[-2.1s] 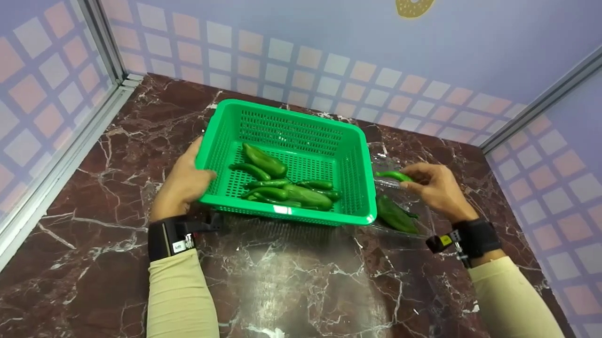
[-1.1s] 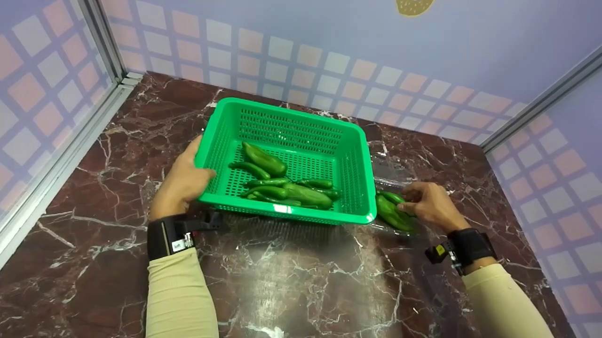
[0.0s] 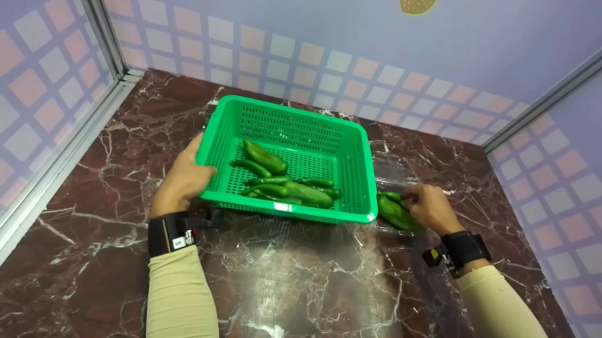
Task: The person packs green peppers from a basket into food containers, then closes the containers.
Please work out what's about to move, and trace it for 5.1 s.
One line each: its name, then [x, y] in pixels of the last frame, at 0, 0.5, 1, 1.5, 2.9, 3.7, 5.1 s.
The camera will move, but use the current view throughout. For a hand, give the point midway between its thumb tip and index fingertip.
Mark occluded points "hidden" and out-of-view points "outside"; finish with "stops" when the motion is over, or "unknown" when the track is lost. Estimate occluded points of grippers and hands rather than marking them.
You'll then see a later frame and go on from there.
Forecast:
large green pepper: [265, 158] [265, 158] [265, 158] [265, 158] [265, 158] [265, 158] [338, 119]
right hand: [398, 197] [398, 197] [398, 197] [398, 198] [364, 155] [282, 154] [343, 134]

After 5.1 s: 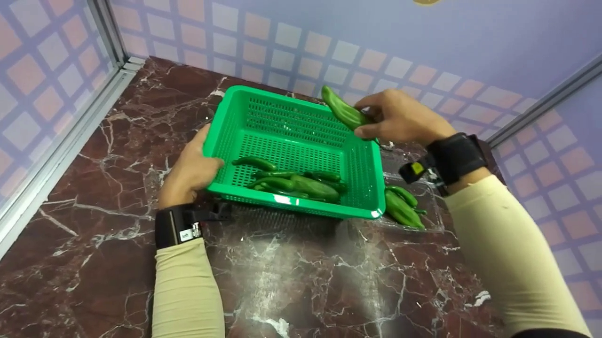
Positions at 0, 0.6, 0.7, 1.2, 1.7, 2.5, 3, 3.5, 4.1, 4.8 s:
large green pepper: [346, 112] [387, 127] [393, 132] [412, 165] [408, 182] [401, 197] [400, 202] [396, 199] stops
right hand: [350, 128] [389, 140] [395, 143] [415, 173] [412, 187] [404, 199] [403, 205] [401, 211] stops

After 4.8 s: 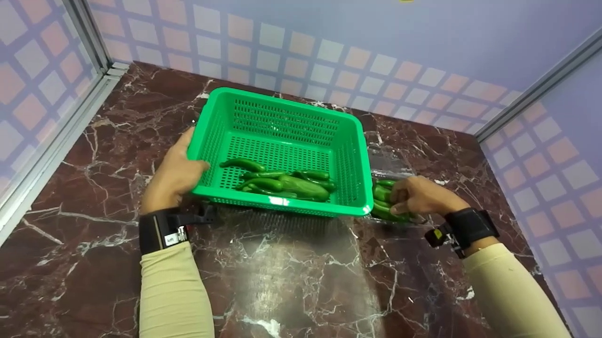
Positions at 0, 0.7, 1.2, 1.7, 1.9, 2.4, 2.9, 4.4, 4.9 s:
large green pepper: [383, 193] hidden hidden [396, 197] stops
curved dark green pepper: [243, 163] [243, 163] [243, 163] [238, 165] [240, 161] [249, 142] [279, 119] [398, 174] [382, 188]
right hand: [389, 205] [327, 148] [253, 154] [249, 164] [252, 161] [260, 148] [282, 127] [400, 180] [376, 194]

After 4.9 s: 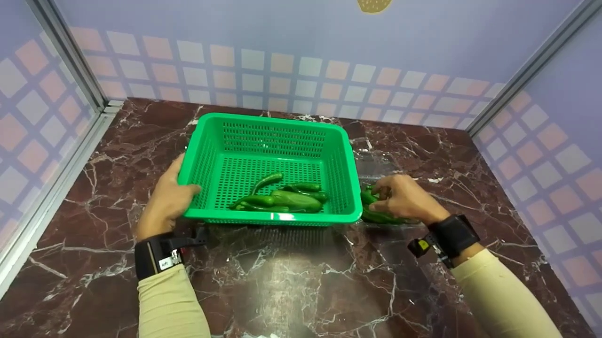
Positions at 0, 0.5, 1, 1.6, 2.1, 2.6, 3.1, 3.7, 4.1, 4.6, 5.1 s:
slim green pepper with stem: [268, 180] [268, 180] [268, 180] [268, 180] [268, 180] [268, 180] [266, 183] [266, 183] [264, 180] [261, 173] [260, 157]
right hand: [366, 199] [356, 200] [359, 206] [358, 204] [332, 150] [268, 169] [267, 178] [268, 179] [268, 177] [263, 169] [264, 155]

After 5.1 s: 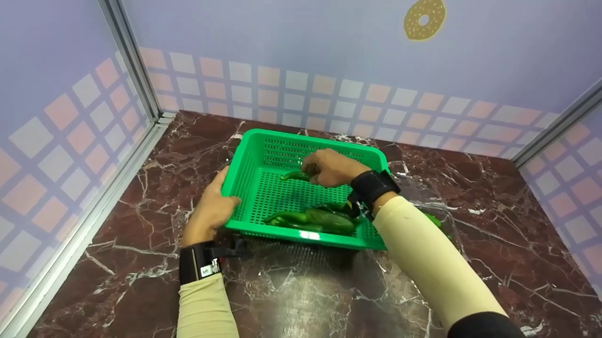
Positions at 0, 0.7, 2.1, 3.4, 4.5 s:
slim green pepper with stem: [298, 176] [304, 165] [362, 167] [408, 208] [420, 243]
right hand: [302, 174] [309, 170] [361, 167] [408, 211] [421, 243]

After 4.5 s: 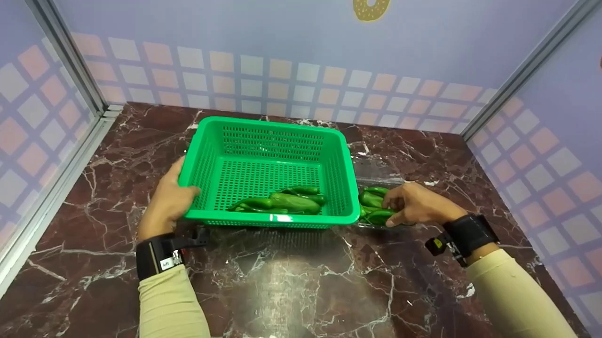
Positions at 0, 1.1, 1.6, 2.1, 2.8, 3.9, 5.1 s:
slim green pepper with stem: [380, 216] [378, 218] [391, 215] [382, 212] [395, 183] [375, 215] [373, 220]
right hand: [381, 216] [385, 214] [397, 215] [387, 212] [389, 194] [377, 204] [378, 211]

